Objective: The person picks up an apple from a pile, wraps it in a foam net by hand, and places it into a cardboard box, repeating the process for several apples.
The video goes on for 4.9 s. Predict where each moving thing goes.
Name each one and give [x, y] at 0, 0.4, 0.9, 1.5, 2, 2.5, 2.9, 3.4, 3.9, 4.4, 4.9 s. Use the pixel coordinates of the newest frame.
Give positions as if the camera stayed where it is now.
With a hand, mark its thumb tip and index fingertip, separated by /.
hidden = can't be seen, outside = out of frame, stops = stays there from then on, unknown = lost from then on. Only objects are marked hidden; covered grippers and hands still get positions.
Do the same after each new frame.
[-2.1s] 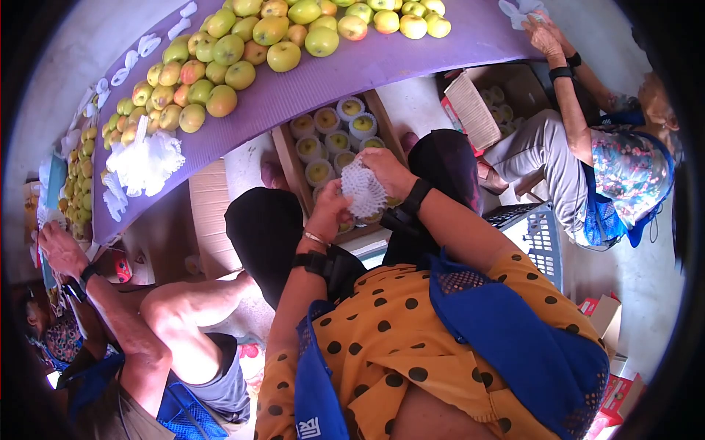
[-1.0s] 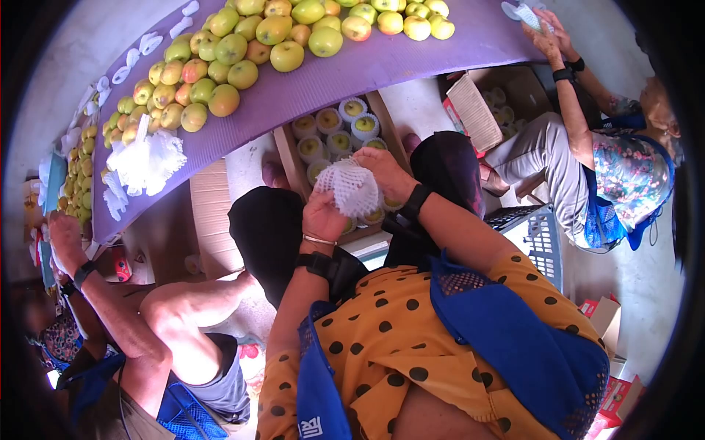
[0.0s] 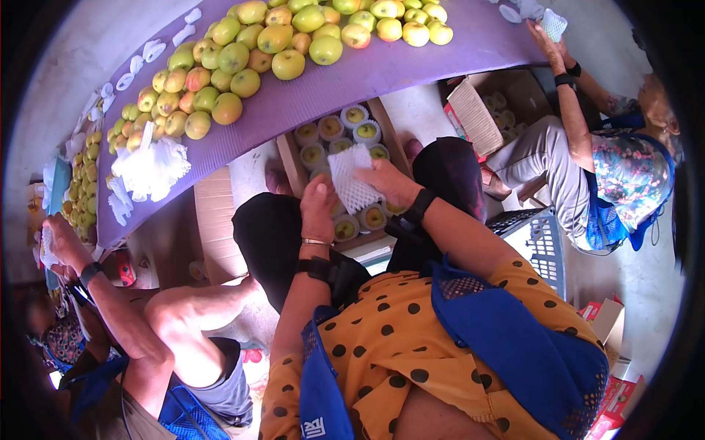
white foam net sleeve: [355, 178] [351, 203] [343, 200] [339, 201] hidden hidden hidden [339, 190] [336, 192] [341, 187] [338, 185]
yellow-green apple: [326, 49] [326, 49] [326, 49] [326, 49] [326, 49] [326, 49] [326, 49] [326, 49] [326, 49] [326, 49] [340, 73]
left hand: [320, 184]/[326, 175] [346, 193]/[346, 176] [342, 189]/[335, 178] [330, 181]/[333, 183] [344, 188]/[351, 203] [358, 194]/[357, 208] [356, 193]/[353, 210] [305, 185]/[317, 176] [321, 187]/[321, 184] [322, 181]/[321, 182] [321, 180]/[320, 180]
right hand: [356, 170]/[348, 168] [346, 210]/[337, 202] [349, 230]/[342, 218] [348, 227]/[349, 223] [343, 217]/[345, 208] [349, 222]/[345, 214] [337, 217]/[334, 210] [342, 205]/[348, 200] [352, 203]/[354, 187] [320, 72]/[315, 48] [315, 66]/[333, 49]

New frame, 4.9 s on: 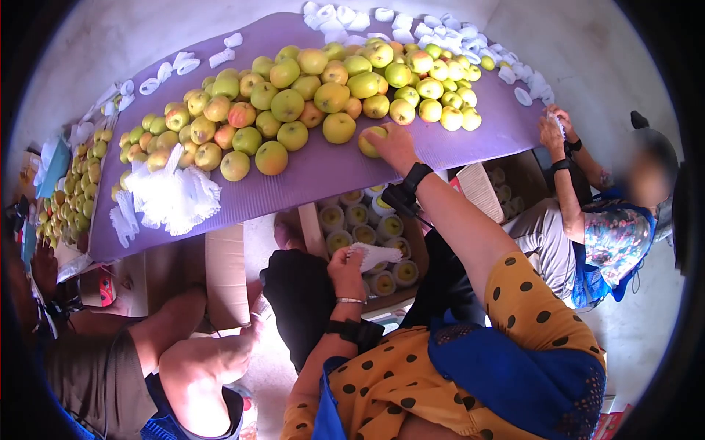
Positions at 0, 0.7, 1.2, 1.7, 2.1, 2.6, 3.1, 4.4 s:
white foam net sleeve: [374, 256] [369, 254] [355, 252] [372, 256] [382, 252] stops
yellow-green apple: [372, 141] [351, 171] [375, 251] [373, 242] [374, 243] [373, 249] [362, 248] [354, 252]
left hand: [359, 249]/[357, 248] [355, 248]/[353, 250] [353, 251]/[346, 253] [376, 259]/[373, 254] [370, 255]/[368, 251] [381, 265]/[376, 259] [375, 255]/[371, 244] [380, 257]/[370, 244]
right hand: [368, 136]/[386, 123] [355, 178]/[357, 147] [404, 261]/[380, 246] [401, 246]/[385, 240] [390, 261]/[385, 237] [390, 266]/[390, 237] [400, 254]/[395, 237] [400, 239]/[403, 235]

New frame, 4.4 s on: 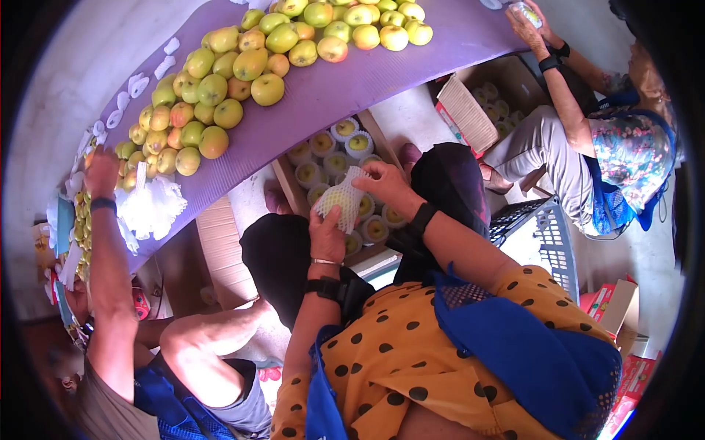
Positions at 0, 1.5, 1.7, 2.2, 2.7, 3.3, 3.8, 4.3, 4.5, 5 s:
white foam net sleeve: [342, 201] [336, 195] [331, 192] [336, 208] [352, 211] [327, 213] [348, 234] [349, 221] [352, 209] [341, 161]
yellow-green apple: [336, 203] [336, 195] [331, 192] [333, 206] [349, 211] [323, 211] [348, 232] [349, 219] [352, 207] [341, 160]
left hand: [336, 207]/[329, 196] [324, 210]/[326, 190] [316, 206]/[325, 188] [310, 208]/[327, 191] [324, 206]/[342, 193] [314, 211]/[325, 196] [325, 209]/[354, 209] [344, 218]/[336, 204] [325, 209]/[325, 204] [300, 212]/[306, 212]
right hand: [356, 183]/[362, 177] [338, 208]/[333, 201] [337, 221]/[335, 216] [354, 186]/[356, 175] [355, 176]/[351, 183] [351, 213]/[344, 202] [359, 232]/[342, 216] [356, 219]/[346, 204] [357, 207]/[348, 194] [339, 161]/[343, 145]

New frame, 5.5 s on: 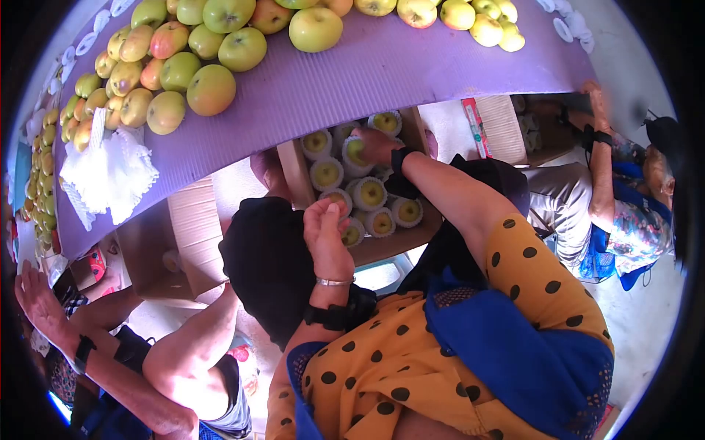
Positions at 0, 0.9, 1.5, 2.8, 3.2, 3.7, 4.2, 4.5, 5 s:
white foam net sleeve: [357, 154] [354, 165] [352, 165] [420, 166] hidden hidden hidden hidden hidden
yellow-green apple: [358, 153] [355, 164] [353, 164] [420, 166] hidden hidden hidden hidden hidden
white foam net sleeve: hidden hidden hidden hidden hidden hidden hidden [567, 259] [378, 220]
left hand: [329, 205]/[330, 202] [340, 205]/[341, 200] [347, 208]/[348, 202] [356, 205]/[367, 207] [366, 205]/[374, 211] [367, 202]/[372, 209] [370, 207]/[375, 213] [387, 212]/[391, 213] [374, 232]/[374, 210]
right hand: [358, 152]/[353, 134] [363, 173]/[346, 149] [355, 172]/[343, 151] [419, 164]/[418, 141] [565, 273]/[564, 271] [495, 288]/[490, 285] [512, 285]/[508, 287] [575, 264]/[575, 251] [390, 218]/[389, 200]

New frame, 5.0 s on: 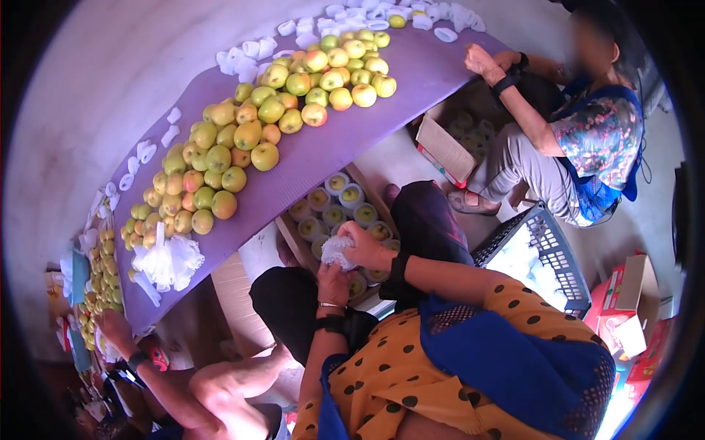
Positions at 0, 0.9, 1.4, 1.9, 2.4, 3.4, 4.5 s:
left hand: [337, 260]/[336, 247] [327, 257]/[330, 242] [332, 257]/[330, 249] [338, 258]/[339, 247] [349, 259]/[352, 266] [338, 250]/[344, 266] [334, 260]/[338, 259]
right hand: [346, 248]/[340, 236] [354, 221]/[342, 226] [339, 250]/[342, 229] [346, 288]/[339, 277] [341, 281]/[335, 270] [329, 267]/[326, 255] [354, 270]/[356, 260]

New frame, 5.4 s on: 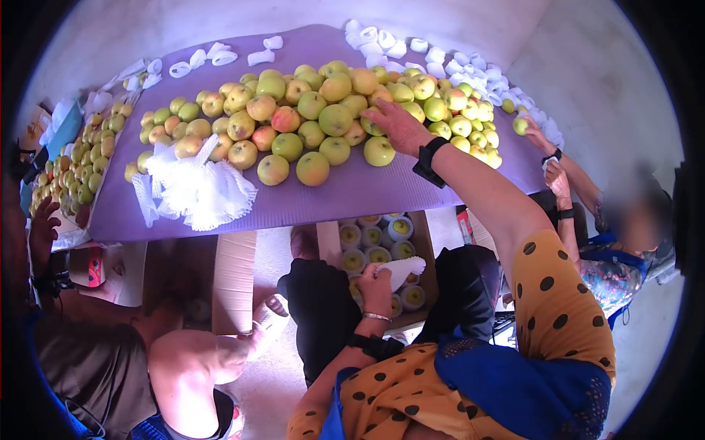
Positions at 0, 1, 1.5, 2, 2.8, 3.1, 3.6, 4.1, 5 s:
white foam net sleeve: [401, 269] [380, 276] [383, 278] [384, 278] [398, 273] [402, 271] [406, 280] [400, 275] [395, 281]
yellow-green apple: [373, 121] [422, 265] [404, 293] [406, 293] [406, 271] [405, 271] [401, 278] [392, 281] [386, 283]
left hand: [385, 269]/[387, 264] [378, 274]/[372, 277] [389, 273]/[385, 276] [388, 276]/[386, 278] [390, 285]/[388, 291] [400, 289]/[395, 291] [399, 280]/[389, 269] [396, 280]/[382, 269] [391, 282]/[382, 270]
right hand: [392, 129]/[366, 113] [442, 270]/[421, 258] [424, 297]/[398, 285] [427, 296]/[401, 287] [409, 283]/[409, 265] [402, 286]/[416, 259] [414, 291]/[418, 267] [413, 286]/[416, 277] [412, 273]/[414, 272]

